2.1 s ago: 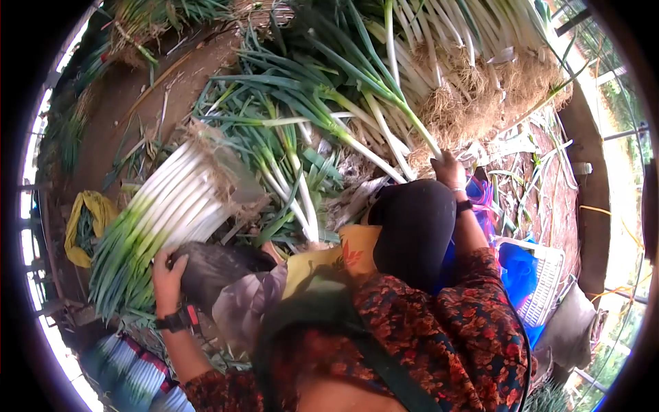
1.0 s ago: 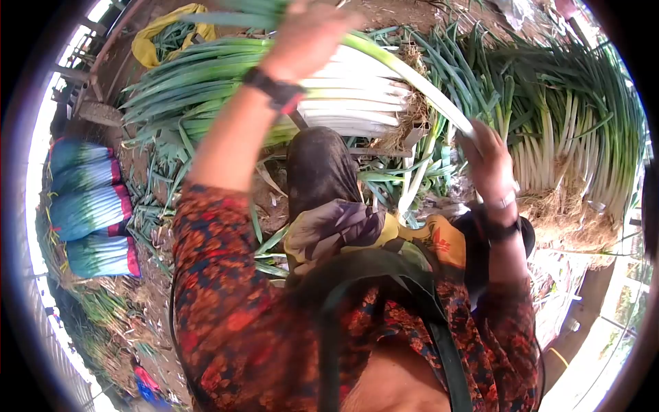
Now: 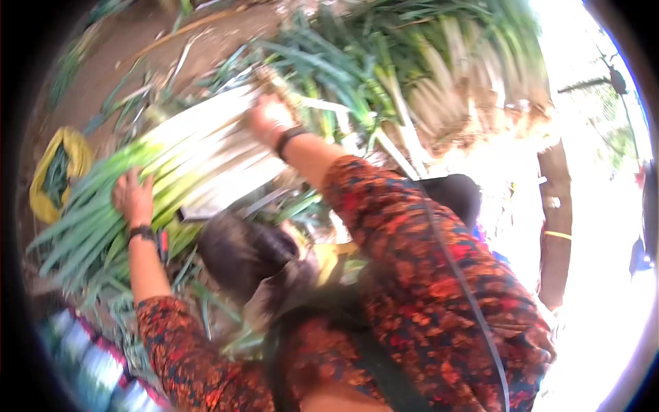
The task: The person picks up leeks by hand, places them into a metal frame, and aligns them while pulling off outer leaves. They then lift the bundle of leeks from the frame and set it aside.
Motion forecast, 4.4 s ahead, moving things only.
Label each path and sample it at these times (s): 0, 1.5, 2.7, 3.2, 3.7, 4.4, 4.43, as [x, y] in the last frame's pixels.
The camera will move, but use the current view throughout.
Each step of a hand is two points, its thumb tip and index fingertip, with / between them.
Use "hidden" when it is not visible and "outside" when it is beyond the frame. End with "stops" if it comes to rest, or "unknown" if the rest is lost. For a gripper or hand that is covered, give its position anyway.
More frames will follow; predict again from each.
leek with white stalk and green leaves: hidden [492, 77] [116, 152] [156, 136] hidden hidden hidden
left hand: [148, 179]/[137, 171] [421, 98]/[431, 90] [113, 165]/[102, 151] [143, 182]/[137, 177] [134, 174]/[126, 171] stops
right hand: [254, 122]/[258, 116] [485, 161]/[481, 156] [251, 93]/[246, 89] [268, 114]/[267, 109] [412, 80]/[412, 83] [414, 128]/[412, 129] [409, 132]/[407, 133]

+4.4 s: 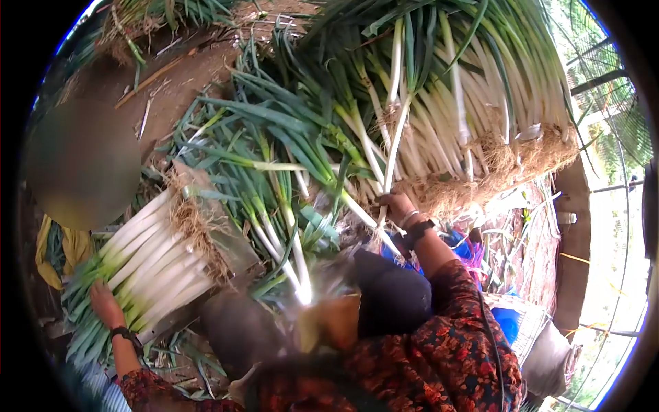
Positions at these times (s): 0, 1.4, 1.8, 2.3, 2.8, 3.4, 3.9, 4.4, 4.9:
leek with white stalk and green leaves: [408, 100] [102, 273] [98, 274] [102, 269] [102, 269] hidden hidden hidden hidden
leek with white stalk and green leaves: hidden hidden hidden hidden hidden hidden [482, 75] [479, 61] [435, 143]
left hand: [104, 284]/[98, 281] [112, 286]/[99, 277] [112, 285]/[101, 274] [113, 279]/[105, 272] [116, 281]/[110, 269] [119, 280]/[112, 267] [125, 293]/[112, 274] [141, 339]/[133, 330] [185, 298]/[183, 282]
right hand: [378, 195]/[376, 196] [134, 254]/[128, 244] [153, 241]/[151, 222] [151, 240]/[151, 209] [150, 249]/[148, 217] [151, 271]/[151, 240] [360, 171]/[365, 169] [469, 109]/[476, 110] [394, 249]/[391, 240]

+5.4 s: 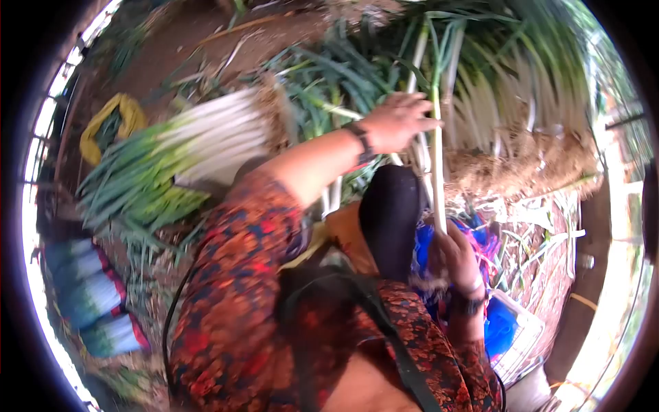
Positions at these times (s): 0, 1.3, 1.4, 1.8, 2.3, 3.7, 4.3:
leek with white stalk and green leaves: [436, 101] [175, 163] [177, 164] stops
left hand: [407, 131]/[435, 124] [161, 170]/[155, 162] [165, 170]/[158, 164] [167, 168]/[161, 165] [172, 160]/[157, 137] [126, 168]/[128, 173] [153, 139]/[143, 131]
right hand: [440, 232]/[428, 224] [236, 132]/[234, 123] [239, 134]/[237, 125] [229, 127]/[233, 117] [226, 126]/[237, 101] stops

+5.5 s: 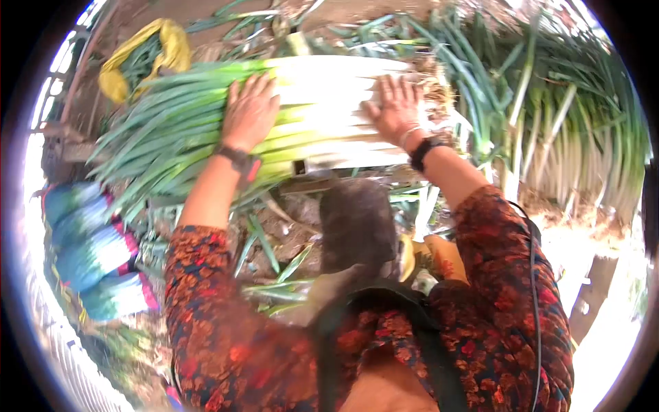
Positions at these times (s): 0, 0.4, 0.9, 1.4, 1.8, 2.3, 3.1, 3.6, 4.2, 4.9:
leek with white stalk and green leaves: hidden hidden hidden hidden [594, 185] [576, 206] [396, 325] [293, 339] [427, 325] [261, 135]
left hand: [277, 97]/[272, 79] [275, 97]/[271, 78] [238, 142]/[230, 121] [206, 271]/[192, 268] [234, 281]/[223, 281] [267, 226]/[257, 218] [478, 283]/[478, 273] [324, 324]/[317, 296] [431, 307]/[437, 282] [255, 147]/[246, 123]
right hand: [365, 104]/[384, 76] [449, 110]/[446, 100] [579, 218]/[577, 219] [586, 174]/[586, 178] [539, 202]/[537, 200] [528, 227]/[523, 224] [505, 280]/[514, 268] [575, 205]/[574, 204] [528, 267]/[540, 248] [417, 115]/[413, 102]

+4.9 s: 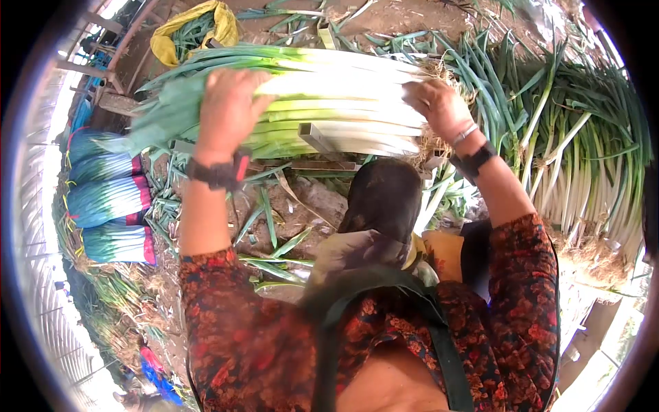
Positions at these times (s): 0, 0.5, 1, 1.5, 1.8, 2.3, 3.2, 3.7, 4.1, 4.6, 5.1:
leek with white stalk and green leaves: [276, 84] [298, 57] [295, 57] [279, 58] [295, 56] hidden hidden hidden hidden hidden hidden
leek with white stalk and green leaves: hidden hidden hidden hidden hidden hidden [588, 173] [558, 201] [555, 231] [559, 244] [552, 211]
left hand: [271, 95]/[268, 76] [300, 62]/[302, 56] [305, 62]/[303, 59] [256, 54]/[255, 51] [299, 45]/[301, 38] [313, 67]/[309, 64] [301, 66]/[299, 65] [417, 69]/[419, 64] [557, 233]/[543, 228] [558, 248]/[556, 243] [554, 232]/[551, 228]
right hand: [410, 98]/[408, 88] [393, 77]/[397, 74] [393, 79]/[398, 76] [392, 78]/[396, 75] [391, 78]/[396, 75] [403, 87]/[404, 86] [575, 197]/[580, 202] [527, 243]/[525, 246] [518, 296]/[522, 294] [575, 222]/[562, 215] [537, 268]/[527, 257]

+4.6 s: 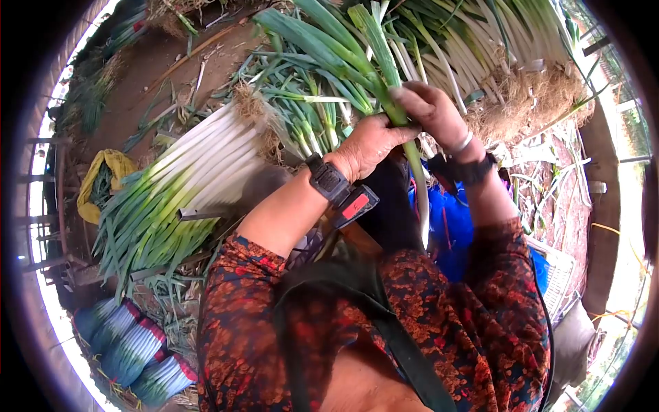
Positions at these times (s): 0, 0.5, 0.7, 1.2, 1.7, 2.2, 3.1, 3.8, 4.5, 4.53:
leek with white stalk and green leaves: [402, 124] [370, 106] [350, 107] [188, 136] [156, 155] [163, 153] [148, 166] stops
left hand: [415, 128]/[418, 124] [399, 119]/[401, 117] [377, 131]/[367, 109] [194, 142]/[198, 124] [158, 157]/[155, 147] [167, 163]/[166, 161] [117, 187]/[120, 191] [117, 199]/[114, 204] [130, 190]/[129, 187] [131, 191]/[129, 189]
right hand: [398, 89]/[393, 96] [417, 164]/[405, 163] [411, 166]/[404, 154] [307, 134]/[297, 120] [217, 112]/[215, 109] [212, 117]/[212, 102] [210, 128]/[214, 106] stops

